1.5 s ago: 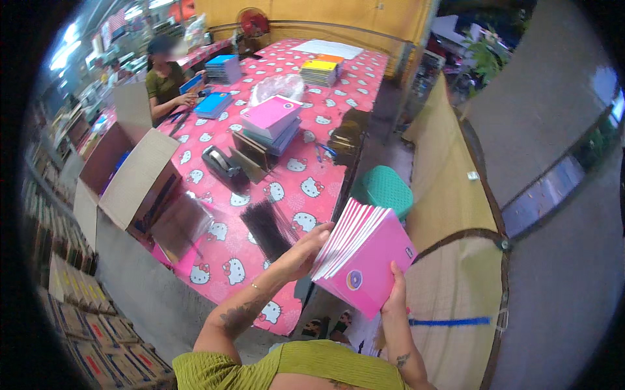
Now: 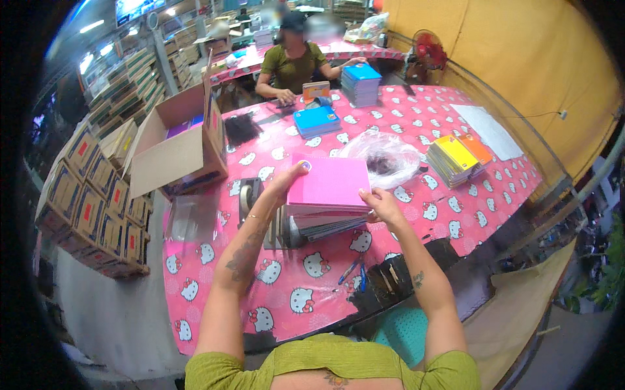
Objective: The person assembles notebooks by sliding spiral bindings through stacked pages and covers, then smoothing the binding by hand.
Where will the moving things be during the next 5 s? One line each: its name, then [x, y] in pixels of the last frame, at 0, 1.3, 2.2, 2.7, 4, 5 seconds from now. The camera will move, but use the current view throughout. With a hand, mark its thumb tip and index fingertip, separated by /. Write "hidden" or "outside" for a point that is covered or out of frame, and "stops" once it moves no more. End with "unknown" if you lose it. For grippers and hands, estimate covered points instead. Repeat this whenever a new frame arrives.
pink notebook: hidden [409, 259] [395, 262] [395, 262] [395, 262] [446, 217]
brown slotted binding stand: [280, 230] [272, 218] [280, 243] [302, 297] [400, 284] [400, 284]
blue-handled pliers: [355, 273] [355, 273] [355, 273] [355, 273] [347, 245] [307, 270]
left hand: [306, 168]/[310, 170] [289, 226]/[279, 209] [304, 247]/[297, 229] [305, 307]/[300, 293] [348, 260]/[336, 251] [430, 274]/[441, 259]
right hand: [361, 189]/[363, 196] [440, 270]/[439, 268] [350, 230]/[343, 228] [336, 209]/[329, 207] [377, 250]/[373, 237] [447, 212]/[442, 197]

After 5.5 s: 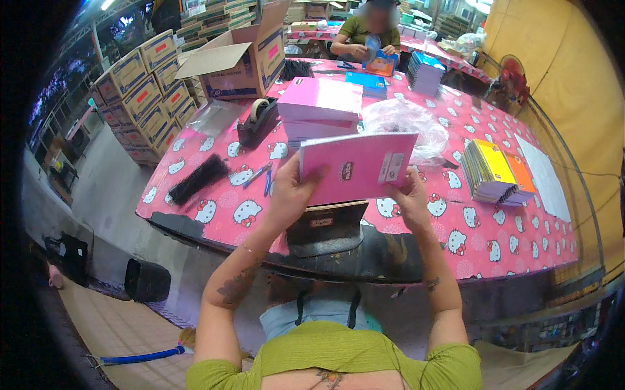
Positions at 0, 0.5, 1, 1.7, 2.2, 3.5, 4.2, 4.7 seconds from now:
pink notebook: [355, 168] [337, 190] [324, 202] [338, 210] [353, 210] [349, 209] [349, 210] [335, 208]
black spiral coil: hidden hidden hidden hidden [214, 176] [268, 207] [271, 203] [279, 202]
left hand: [325, 168]/[326, 153] [316, 200]/[314, 163] [299, 217]/[271, 189] [223, 184]/[220, 180] [230, 178]/[223, 174] [287, 208]/[286, 204] [296, 207]/[294, 200] [321, 239]/[302, 208]
right hand: [385, 188]/[393, 169] [353, 213]/[361, 194] [347, 210]/[359, 186] [367, 209]/[385, 193] [304, 211]/[301, 201] [302, 207]/[302, 201] [308, 210]/[304, 199] [321, 208]/[320, 204]

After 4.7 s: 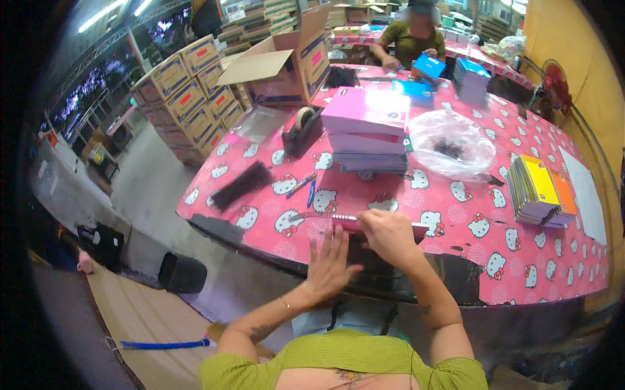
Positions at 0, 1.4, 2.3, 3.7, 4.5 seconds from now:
pink notebook: [377, 225] [371, 230] [353, 232] [399, 213] [466, 233]
pink notebook: hidden hidden [367, 110] [367, 110] [392, 200]
black spiral coil: [320, 215] [332, 220] [337, 224] [392, 195] [485, 233]
left hand: [360, 255]/[343, 223] [371, 237]/[357, 198] [383, 273]/[378, 232] [385, 222]/[393, 207] [384, 185]/[393, 172]
right hand: [362, 225]/[362, 221] [386, 234]/[391, 226] [385, 243]/[380, 233] [399, 243]/[418, 220] [409, 225]/[419, 208]

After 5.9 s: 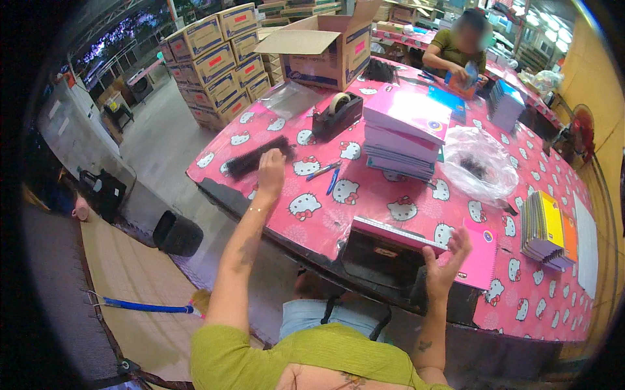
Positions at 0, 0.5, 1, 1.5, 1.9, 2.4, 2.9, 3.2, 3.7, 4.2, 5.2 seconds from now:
pink notebook: [398, 235] [406, 237] [409, 238] [400, 235] [400, 236] [397, 236] [398, 237] [400, 236] [401, 235] [392, 233] [385, 236]
black spiral coil: [270, 154] [329, 216] [334, 211] [333, 211] [340, 209] [336, 208] [336, 210] [340, 212] [339, 207] [352, 213] [360, 217]
left hand: [285, 160]/[281, 155] [344, 221]/[347, 211] [355, 222]/[356, 213] [363, 226]/[363, 211] [366, 246]/[355, 206] [363, 218]/[355, 212] [360, 213]/[358, 214] [363, 228]/[364, 212] [373, 251]/[364, 213] [380, 251]/[376, 212] [394, 253]/[394, 210]
right hand: [427, 246]/[459, 229] [366, 225]/[368, 219] [366, 226]/[369, 221] [386, 233]/[385, 225] [384, 233]/[383, 225] [385, 233]/[382, 223] [384, 231]/[381, 223] [384, 233]/[382, 224] [385, 233]/[382, 222] [404, 240]/[402, 229] [400, 246]/[406, 236]

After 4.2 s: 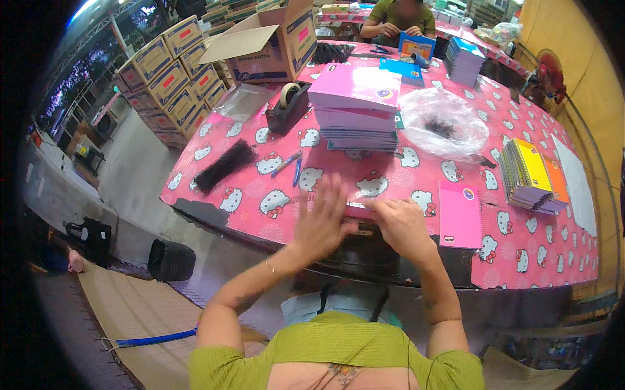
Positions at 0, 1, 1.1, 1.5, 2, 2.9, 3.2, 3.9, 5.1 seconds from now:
pink notebook: [363, 211] [359, 214] [352, 213] [354, 214] [343, 212] [347, 214] [407, 202] [457, 213] [459, 214]
pink notebook: [355, 85] [355, 85] [355, 85] [355, 85] [355, 85] [355, 85] [355, 85] [359, 102] [348, 213]
black spiral coil: [317, 200] [325, 202] [326, 202] [321, 204] [331, 205] [330, 209] [413, 185] [435, 207] [439, 212]
left hand: [355, 232]/[341, 193] [370, 231]/[359, 187] [370, 257]/[366, 215] [376, 227]/[368, 183] [383, 238]/[378, 197] [376, 223]/[378, 212] [361, 118]/[366, 103] [311, 98]/[322, 78] [269, 191]/[265, 179]
right hand: [375, 215]/[370, 205] [374, 221]/[378, 211] [373, 220]/[377, 210] [376, 227]/[372, 216] [374, 228]/[369, 215] [394, 213]/[398, 212] [439, 229]/[443, 208] [435, 247]/[451, 222] [387, 225]/[400, 199]

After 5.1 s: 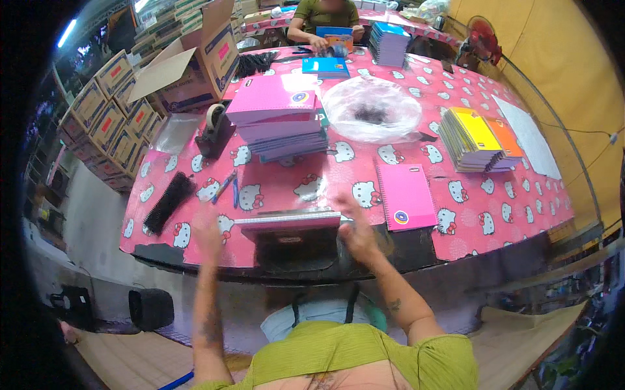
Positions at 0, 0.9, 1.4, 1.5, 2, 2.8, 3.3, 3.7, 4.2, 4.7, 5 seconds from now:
black spiral coil: hidden [205, 205] [222, 236] [222, 234] [222, 227] [218, 227] [236, 227] [235, 221] [251, 218] stops
left hand: [212, 219]/[206, 208] [213, 198]/[211, 190] [237, 233]/[236, 231] [234, 229]/[235, 232] [245, 230]/[242, 219] [283, 246]/[249, 218] [294, 258]/[265, 224] [290, 230]/[259, 196] [301, 227]/[271, 190] [310, 228]/[280, 189] [316, 231]/[292, 193]
right hand: [331, 225]/[338, 196] [260, 224]/[254, 214] [257, 227]/[252, 219] [256, 228]/[253, 221] [256, 231]/[258, 222] [280, 224]/[272, 216] [295, 222]/[284, 213] [296, 221]/[285, 210] [312, 226]/[310, 212] [307, 225]/[305, 216] [313, 229]/[304, 218]

